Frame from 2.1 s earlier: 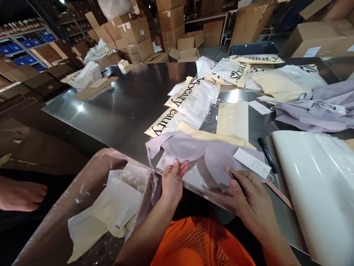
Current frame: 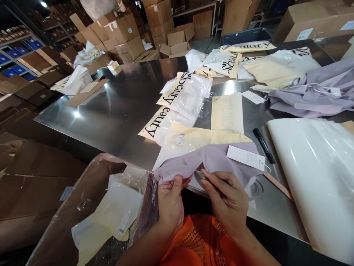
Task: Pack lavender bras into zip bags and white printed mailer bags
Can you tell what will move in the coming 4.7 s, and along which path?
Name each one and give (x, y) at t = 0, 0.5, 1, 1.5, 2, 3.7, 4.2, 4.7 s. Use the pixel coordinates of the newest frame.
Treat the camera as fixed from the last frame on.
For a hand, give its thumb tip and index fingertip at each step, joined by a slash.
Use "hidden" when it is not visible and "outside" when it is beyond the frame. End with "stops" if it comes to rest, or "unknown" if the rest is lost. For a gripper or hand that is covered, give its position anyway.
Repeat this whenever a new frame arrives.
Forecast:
lavender bra with tags: (205, 163) (208, 160) (185, 163) (184, 163) (192, 167) hidden (207, 124) (216, 162)
black thread snips: (202, 175) (193, 165) (195, 158) (192, 163) (208, 147) hidden hidden (139, 140)
left hand: (183, 173)/(185, 173) (177, 169)/(177, 167) (171, 161)/(176, 161) (172, 163)/(176, 163) (172, 180)/(175, 179) unknown
right hand: (205, 179)/(202, 168) (181, 166)/(179, 165) (188, 157)/(181, 155) (184, 162)/(180, 162) (195, 146)/(196, 140) (237, 237)/(217, 217) outside/(295, 153) outside/(351, 161)

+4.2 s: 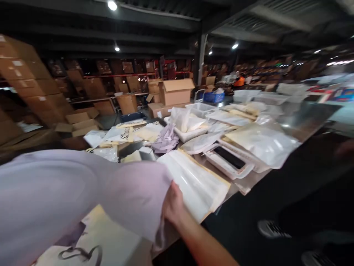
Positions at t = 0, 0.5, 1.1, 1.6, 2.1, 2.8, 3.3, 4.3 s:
lavender bra with tags: (97, 192) (127, 218) (128, 223) (123, 226) (115, 234) (108, 237) (105, 235) (113, 231)
right hand: (169, 174)/(156, 176) (182, 168)/(178, 166) (183, 178)/(186, 173) (189, 168)/(191, 169) (156, 155)/(157, 148) (119, 204)/(121, 193) (125, 234)/(121, 226) outside/(119, 261)

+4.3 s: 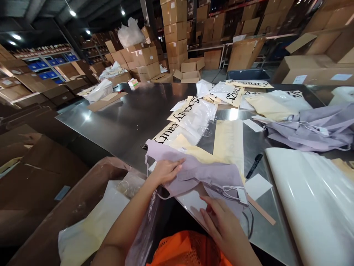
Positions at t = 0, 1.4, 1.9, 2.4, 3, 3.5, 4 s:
lavender bra with tags: (196, 174) (169, 159) (187, 165) (209, 172) (230, 175) (244, 156) (242, 172)
left hand: (178, 167)/(181, 159) (150, 137)/(151, 136) unknown

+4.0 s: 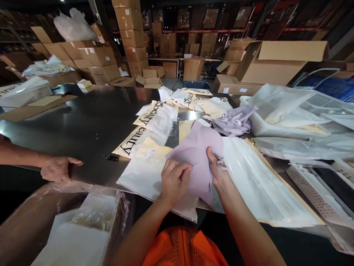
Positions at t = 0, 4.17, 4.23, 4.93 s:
lavender bra with tags: (199, 157) (181, 164) stops
white and cream printed bag: (155, 176) (179, 152) stops
left hand: (186, 168)/(190, 168) (167, 169)/(165, 157) (164, 164)/(163, 153) (162, 164)/(158, 154)
right hand: (208, 145)/(202, 144) (186, 165)/(182, 175) (188, 176)/(188, 188) (162, 218)/(160, 203)

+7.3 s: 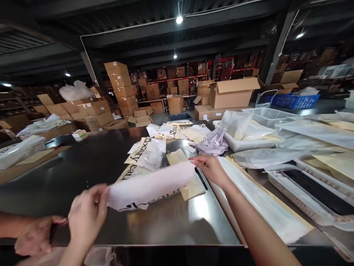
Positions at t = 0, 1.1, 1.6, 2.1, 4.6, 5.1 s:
white and cream printed bag: (152, 188) (174, 184) (157, 198) (194, 222) hidden hidden
left hand: (107, 194)/(106, 190) (133, 193)/(135, 193) (112, 201)/(115, 202) outside/(190, 250) unknown
right hand: (193, 161)/(190, 163) (158, 181)/(153, 173) (169, 163)/(167, 167) (221, 186)/(208, 191) (163, 172)/(160, 170) (163, 158)/(164, 159)

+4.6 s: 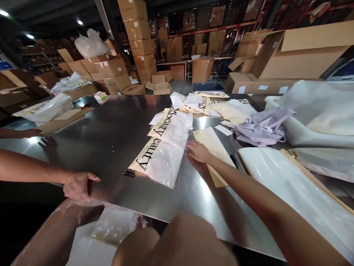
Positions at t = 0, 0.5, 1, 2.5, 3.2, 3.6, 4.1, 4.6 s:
white and cream printed bag: (159, 160) (159, 160) (159, 160) (160, 160) (156, 158) (143, 132) (216, 189) (198, 183)
clear plastic film: (190, 137) (195, 137) (191, 152) (209, 148) hidden hidden hidden hidden
right hand: (190, 153)/(186, 149) (200, 141)/(198, 142) (195, 158)/(194, 157) (216, 154)/(220, 156) (194, 168)/(187, 160) (167, 182)/(167, 169) (239, 224)/(231, 216) (238, 211)/(241, 223)

